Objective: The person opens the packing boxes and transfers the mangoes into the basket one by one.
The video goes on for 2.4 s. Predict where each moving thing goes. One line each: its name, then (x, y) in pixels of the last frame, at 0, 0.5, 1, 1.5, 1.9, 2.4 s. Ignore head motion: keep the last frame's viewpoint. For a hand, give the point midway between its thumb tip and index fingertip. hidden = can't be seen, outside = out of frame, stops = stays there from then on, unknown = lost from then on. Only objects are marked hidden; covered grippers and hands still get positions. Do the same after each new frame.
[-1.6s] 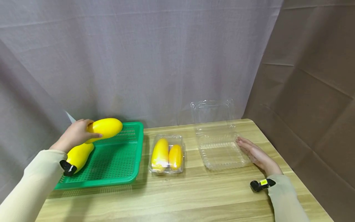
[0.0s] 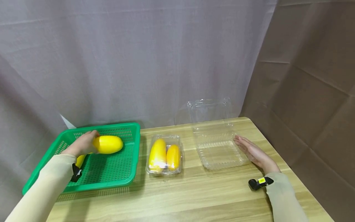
left hand: (107, 144) (105, 145) (105, 145) (104, 138) (110, 132) (136, 121)

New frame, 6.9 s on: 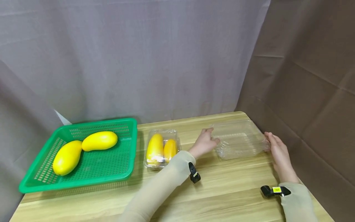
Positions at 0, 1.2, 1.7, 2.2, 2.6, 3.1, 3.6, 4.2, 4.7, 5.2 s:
small clear plastic clamshell box: (162, 149) (164, 149) (164, 149) (165, 149) (169, 149) (175, 146) (178, 147) (174, 145) stops
left hand: (221, 133) (171, 143) (166, 152) (166, 151) (167, 147) (162, 140) (166, 142) (168, 152) stops
right hand: (271, 133) (217, 128) (183, 139) (180, 142) (185, 147) (189, 154) (191, 155) (192, 148) (182, 146) (172, 149)

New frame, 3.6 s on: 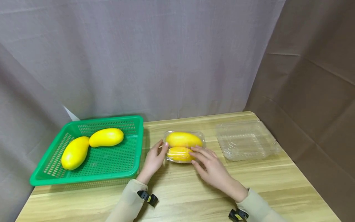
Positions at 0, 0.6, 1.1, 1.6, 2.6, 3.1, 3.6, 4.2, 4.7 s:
left hand: (171, 141) (174, 151) (173, 150) (175, 150) (173, 149) stops
right hand: (197, 156) (199, 149) (188, 146) (178, 149) (177, 150) (178, 150) (176, 148) (178, 146) (178, 145)

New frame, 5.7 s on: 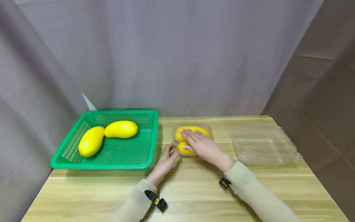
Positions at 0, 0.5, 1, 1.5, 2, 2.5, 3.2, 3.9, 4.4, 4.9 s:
right hand: (189, 140) (208, 141) (211, 140) (210, 139) (210, 133) (214, 123) (214, 122) (214, 124) (214, 127) (219, 133)

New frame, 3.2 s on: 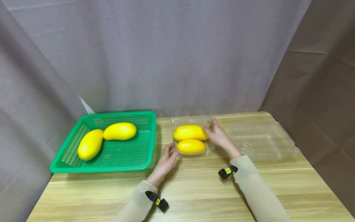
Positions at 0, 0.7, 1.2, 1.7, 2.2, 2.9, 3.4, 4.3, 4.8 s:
left hand: (182, 146) (182, 145) (182, 147) (182, 148) (183, 148) (191, 141) (194, 146) (197, 147) (198, 147)
right hand: (212, 120) (212, 122) (213, 125) (217, 131) (217, 136) stops

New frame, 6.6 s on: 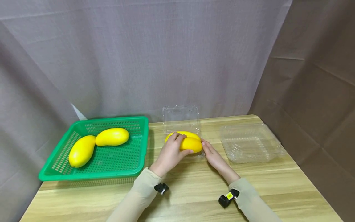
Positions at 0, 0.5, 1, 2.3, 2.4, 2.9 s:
small orange-yellow mango: (189, 145) (189, 145) (180, 138) (114, 147) (112, 148) (108, 153)
left hand: (195, 143) (195, 143) (184, 138) (117, 144) (115, 145) (113, 149)

